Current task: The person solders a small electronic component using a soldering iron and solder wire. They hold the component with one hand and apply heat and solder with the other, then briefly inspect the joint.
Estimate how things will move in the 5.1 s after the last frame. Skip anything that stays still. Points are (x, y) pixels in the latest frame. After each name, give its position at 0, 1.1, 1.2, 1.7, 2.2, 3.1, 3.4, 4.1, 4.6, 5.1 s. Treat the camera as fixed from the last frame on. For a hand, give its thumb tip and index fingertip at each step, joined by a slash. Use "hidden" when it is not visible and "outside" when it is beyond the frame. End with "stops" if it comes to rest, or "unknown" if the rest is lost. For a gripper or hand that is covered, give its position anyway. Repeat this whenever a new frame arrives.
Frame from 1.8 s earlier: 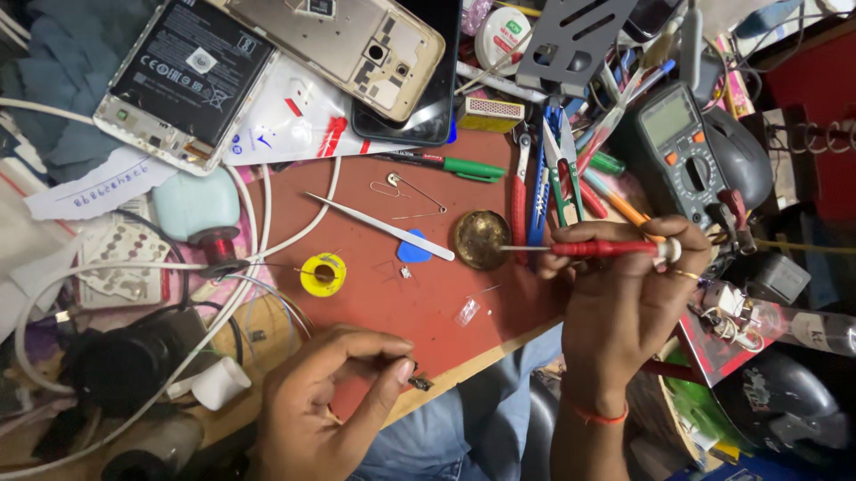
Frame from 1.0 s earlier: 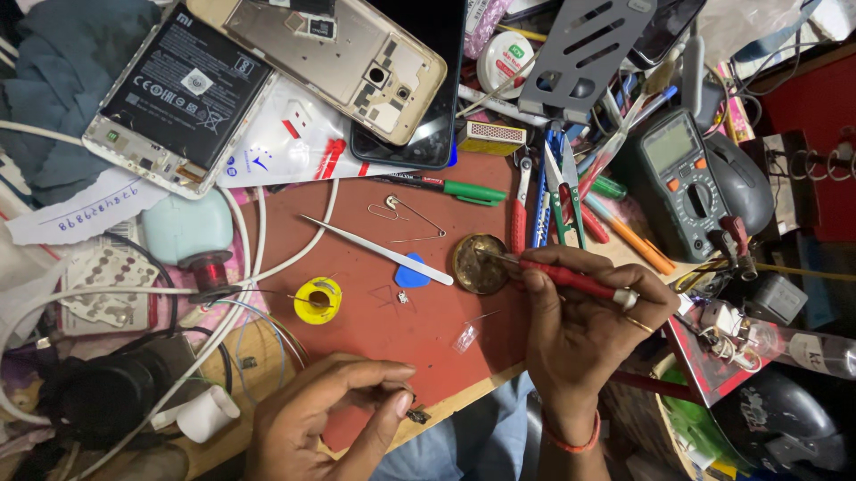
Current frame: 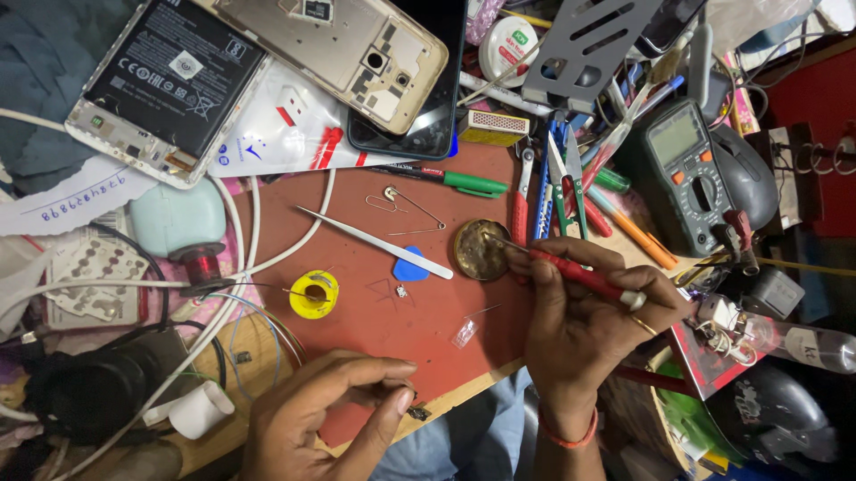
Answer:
red-handled screwdriver: (568, 270) (610, 312) (599, 364) (505, 401) (508, 400) (505, 411) (502, 423) (505, 418) (497, 406) (501, 404)
small circuit board component: (415, 412) (410, 395) (409, 386) stops
left hand: (400, 399)/(401, 369) (389, 383)/(397, 355) stops
right hand: (548, 259)/(616, 275) (604, 303)/(667, 327) (599, 347)/(645, 360) (508, 399)/(566, 389) (508, 394)/(572, 397) (495, 404)/(570, 416) (490, 414)/(551, 425) (507, 423)/(566, 430) (503, 409)/(553, 410) (506, 403)/(558, 417)

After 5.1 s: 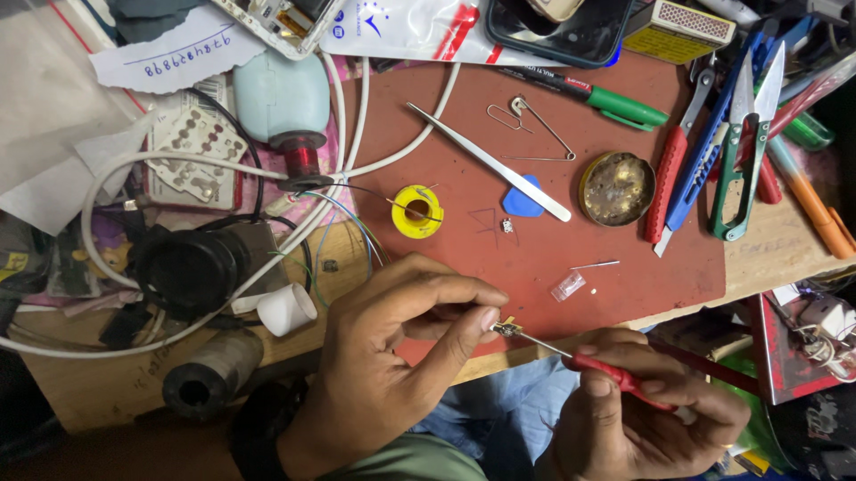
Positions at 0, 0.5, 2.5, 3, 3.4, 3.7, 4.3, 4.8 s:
red-handled screwdriver: (598, 369) (631, 371) (692, 138) stops
orange-handled soldering iron: hidden hidden hidden (697, 343) (699, 343) (686, 352) (679, 358) (678, 356)
small circuit board component: (504, 327) (503, 327) (499, 300) stops
right hand: (601, 368)/(655, 396) (620, 364)/(679, 381) unknown

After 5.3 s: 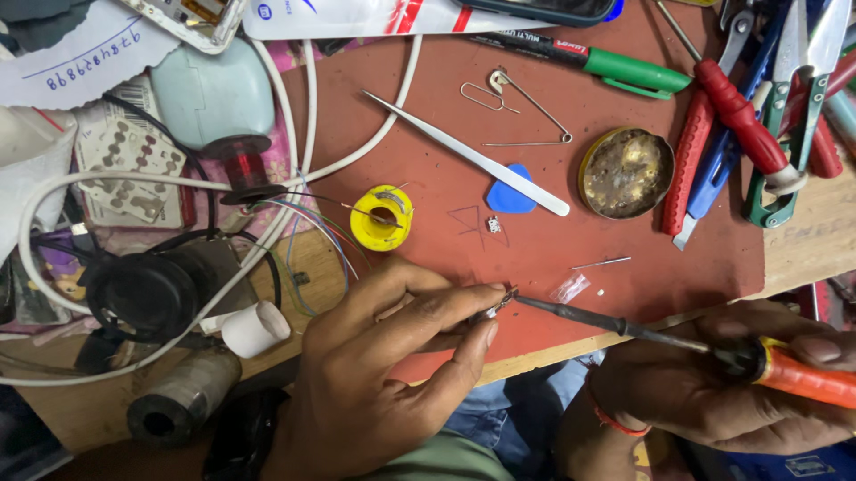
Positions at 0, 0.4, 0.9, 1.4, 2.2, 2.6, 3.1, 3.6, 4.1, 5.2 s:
orange-handled soldering iron: (712, 350) (706, 350) (705, 347) (704, 347) (761, 368) (733, 359) (701, 349) (694, 345) (694, 350) (697, 362)
small circuit board component: (499, 305) (499, 303) (501, 303) (503, 302) (505, 294) (492, 289) stops
left hand: (483, 329)/(490, 289) (483, 327)/(490, 288) (484, 329)/(492, 290) (484, 328)/(492, 291) (477, 319)/(489, 289) (472, 319)/(477, 279) (476, 333)/(478, 279) (480, 336)/(478, 286) (477, 327)/(477, 276) (463, 316)/(472, 280)
right hand: (811, 389)/(810, 340) (802, 388)/(773, 344) (800, 385)/(790, 343) (802, 395)/(796, 338) (855, 421)/(803, 376) (810, 415)/(781, 363) (791, 387)/(798, 335) (808, 409)/(785, 353) (749, 388)/(774, 344) (771, 412)/(737, 361)

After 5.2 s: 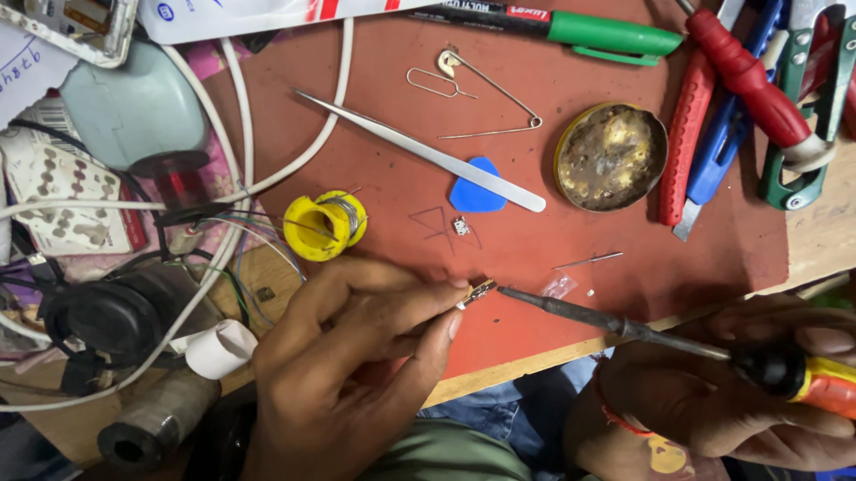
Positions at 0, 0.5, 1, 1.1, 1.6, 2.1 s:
orange-handled soldering iron: (722, 354) (721, 357) (723, 345) (726, 346) (735, 341) (735, 342)
small circuit board component: (476, 293) (477, 295) (481, 294) (482, 293) (490, 284) (491, 283)
left hand: (449, 319)/(452, 281) (454, 324)/(456, 282) (459, 322)/(460, 275) (459, 325)/(463, 276) (474, 329)/(470, 281) (475, 331)/(472, 288)
right hand: (810, 413)/(771, 352) (793, 399)/(839, 365) (812, 387)/(799, 344) (814, 394)/(789, 342) (796, 370)/(798, 327) (837, 346)/(742, 319)

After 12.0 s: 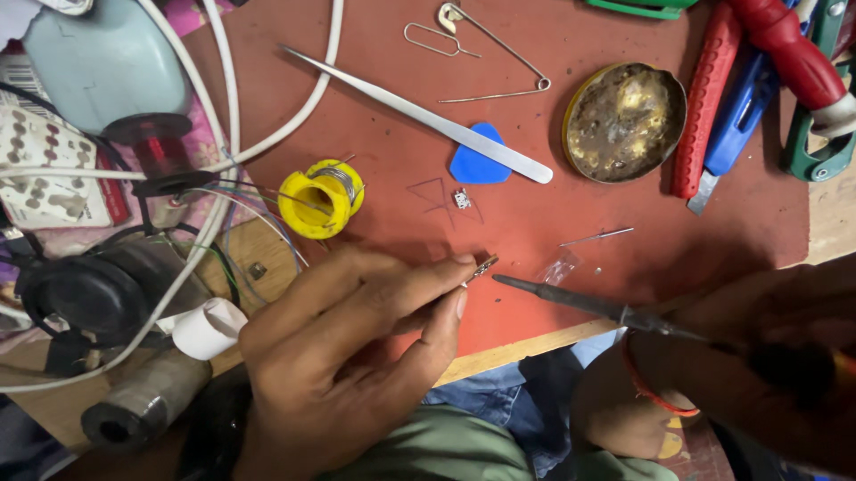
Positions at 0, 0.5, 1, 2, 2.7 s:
left hand: (450, 299)/(456, 251) (459, 314)/(468, 272) (461, 317)/(471, 276) (462, 312)/(473, 275) (465, 311)/(476, 274)

